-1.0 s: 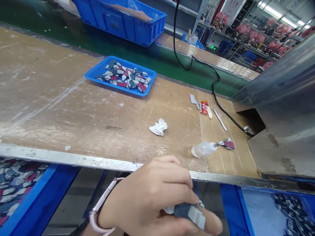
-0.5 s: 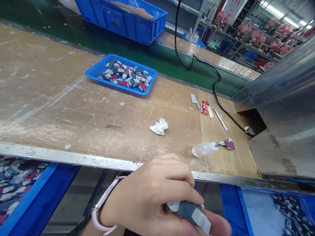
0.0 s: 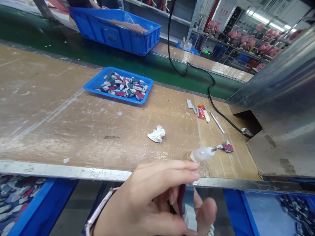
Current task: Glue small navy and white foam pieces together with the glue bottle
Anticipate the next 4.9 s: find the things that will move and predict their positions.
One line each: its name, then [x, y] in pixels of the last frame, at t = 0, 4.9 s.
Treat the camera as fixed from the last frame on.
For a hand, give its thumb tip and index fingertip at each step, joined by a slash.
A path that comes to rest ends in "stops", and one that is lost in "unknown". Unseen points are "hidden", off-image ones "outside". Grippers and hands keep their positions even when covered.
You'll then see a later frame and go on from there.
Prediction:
navy, white and maroon foam piece: [188, 206] outside
left hand: outside/[200, 179] outside
right hand: [208, 219]/[162, 206] outside

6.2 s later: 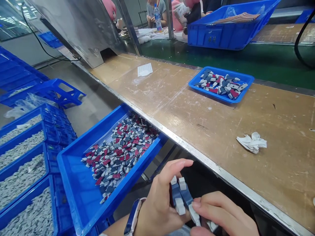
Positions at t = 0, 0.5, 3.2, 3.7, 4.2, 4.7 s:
navy, white and maroon foam piece: [188, 199] [188, 197] [136, 150] [190, 174] [194, 168] [187, 171]
navy and white foam pieces: [177, 196] [177, 192] [127, 170] [161, 183] [171, 182] [170, 181]
left hand: [197, 204]/[184, 166] [202, 206]/[185, 162] [140, 152]/[139, 148] [176, 208]/[164, 170] [188, 204]/[175, 160] [186, 200]/[180, 157]

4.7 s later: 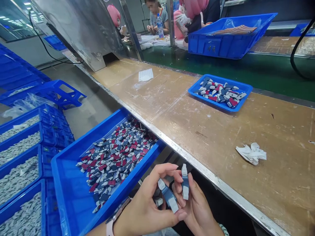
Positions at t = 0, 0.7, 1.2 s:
navy, white and maroon foam piece: [185, 182] [173, 192] [173, 198]
navy and white foam pieces: [167, 195] [161, 198] [157, 201]
left hand: [184, 216]/[179, 170] [185, 222]/[184, 168] [132, 170]/[160, 172]
right hand: [189, 173]/[179, 188] [172, 187]/[165, 180] [169, 198]/[166, 194]

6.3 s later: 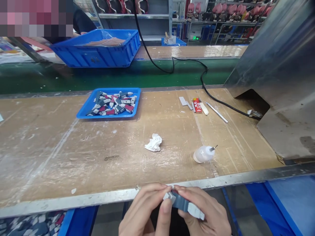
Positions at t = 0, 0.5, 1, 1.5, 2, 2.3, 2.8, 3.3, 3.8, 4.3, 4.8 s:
navy, white and maroon foam piece: [183, 204] [184, 211] [179, 211] [178, 212] [176, 211] [177, 213] [174, 194] [176, 189] [172, 181] [174, 179] [174, 178]
right hand: [180, 208]/[178, 194] [180, 215]/[177, 200] [175, 209]/[173, 196] [175, 216]/[173, 199] [174, 220]/[170, 197] [176, 215]/[168, 200] [172, 201]/[169, 189] [172, 197]/[170, 182] [174, 183]/[171, 179] [176, 183]/[172, 182] [177, 180]/[174, 184]

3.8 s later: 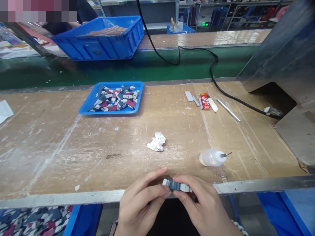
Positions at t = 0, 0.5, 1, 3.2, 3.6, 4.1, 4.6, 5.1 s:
translucent glue bottle with needle tip: [212, 158] [212, 158] [212, 158] hidden hidden [253, 180] [249, 181] [250, 181]
navy, white and maroon foam piece: [176, 186] [177, 184] [178, 183] [186, 179] [176, 171] [181, 162] [179, 172] [178, 172]
left hand: [163, 190]/[168, 191] [170, 180]/[177, 179] [171, 179]/[178, 180] [185, 191]/[180, 179] [176, 186]/[176, 184] [176, 182]/[185, 175] [166, 186]/[184, 176] [171, 184]/[186, 174]

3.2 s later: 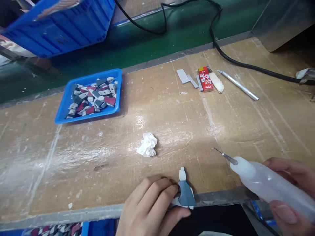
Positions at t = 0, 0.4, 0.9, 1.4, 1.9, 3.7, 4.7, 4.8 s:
translucent glue bottle with needle tip: hidden hidden [288, 204] [279, 200] [282, 204] [207, 172] [260, 198] [260, 199]
navy, white and maroon foam piece: [185, 191] [169, 187] [177, 171] [176, 183] [174, 186] [170, 175] [172, 181] [173, 181]
left hand: [184, 208]/[178, 192] [171, 207]/[171, 205] [172, 197]/[183, 190] [162, 200]/[181, 192] [166, 200]/[183, 191] [172, 194]/[176, 180] [169, 195]/[166, 180] [167, 193]/[167, 187]

